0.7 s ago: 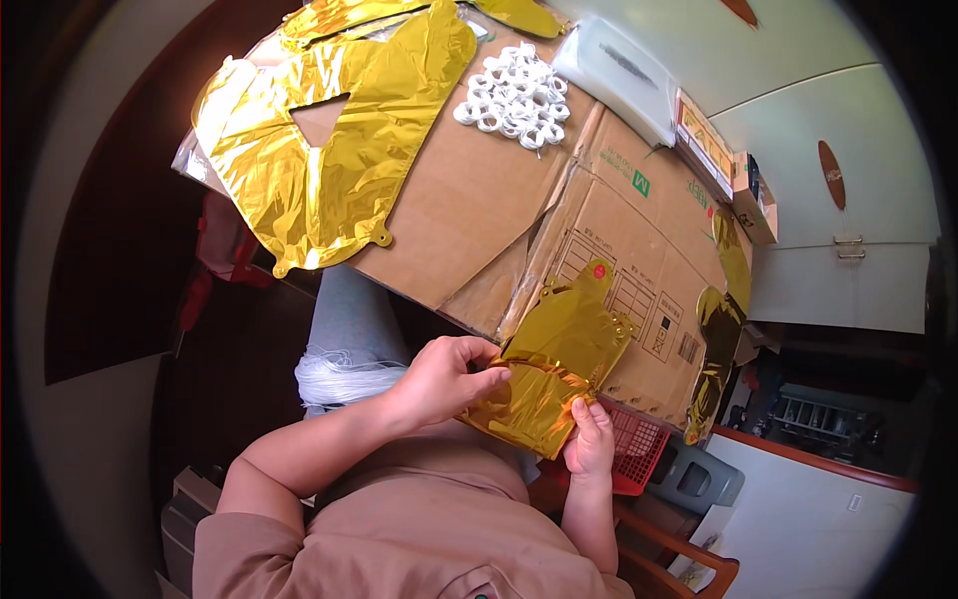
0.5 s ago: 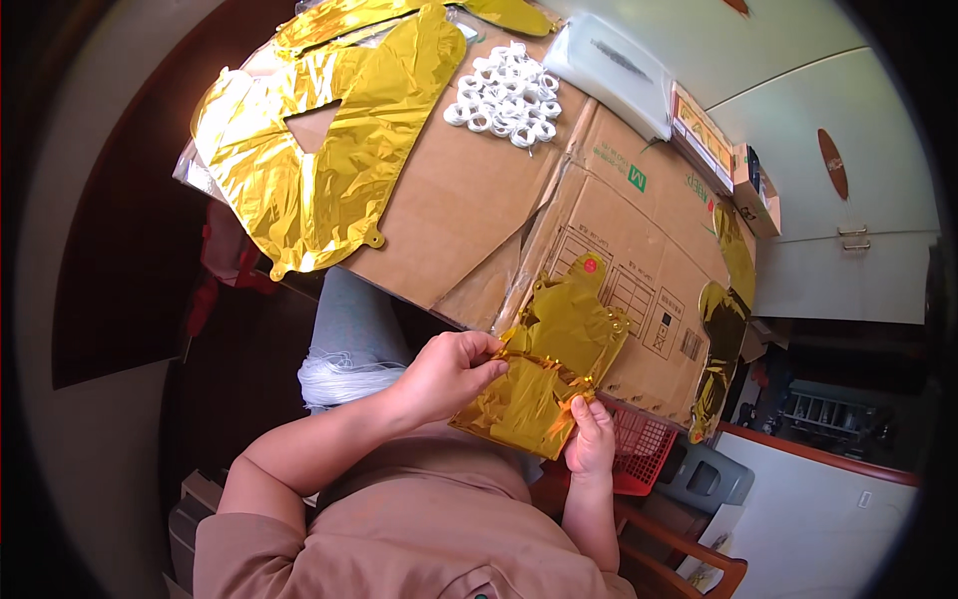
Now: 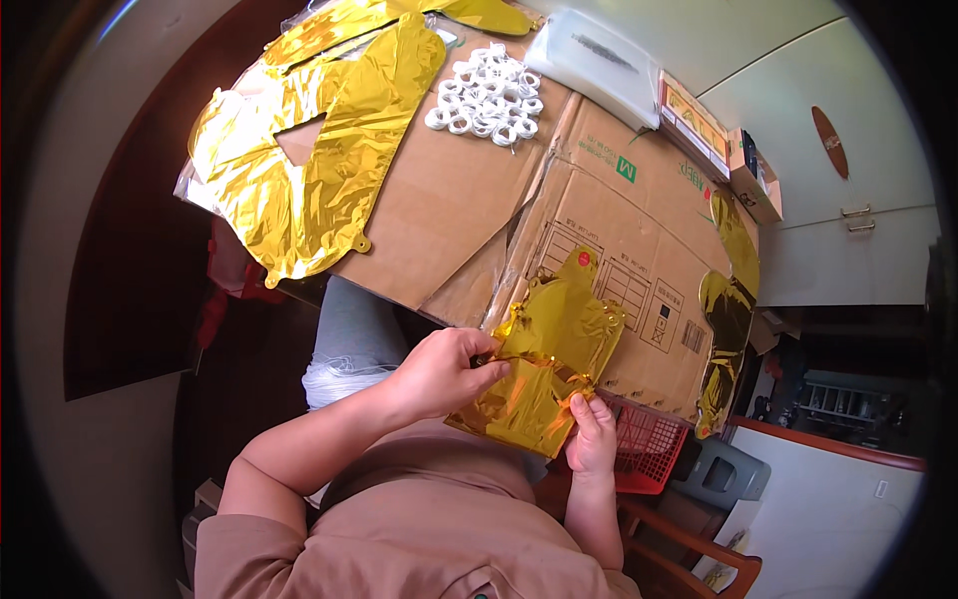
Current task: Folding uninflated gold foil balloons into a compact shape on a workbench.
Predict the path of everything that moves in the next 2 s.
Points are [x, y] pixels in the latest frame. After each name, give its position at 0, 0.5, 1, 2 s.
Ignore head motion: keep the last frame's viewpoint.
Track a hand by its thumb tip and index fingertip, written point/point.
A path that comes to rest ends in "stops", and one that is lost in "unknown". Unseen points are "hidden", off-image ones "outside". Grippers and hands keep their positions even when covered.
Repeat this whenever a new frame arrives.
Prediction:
left hand: [502, 367]/[494, 361] [510, 349]/[507, 344] [492, 365]/[490, 342] [497, 363]/[487, 355]

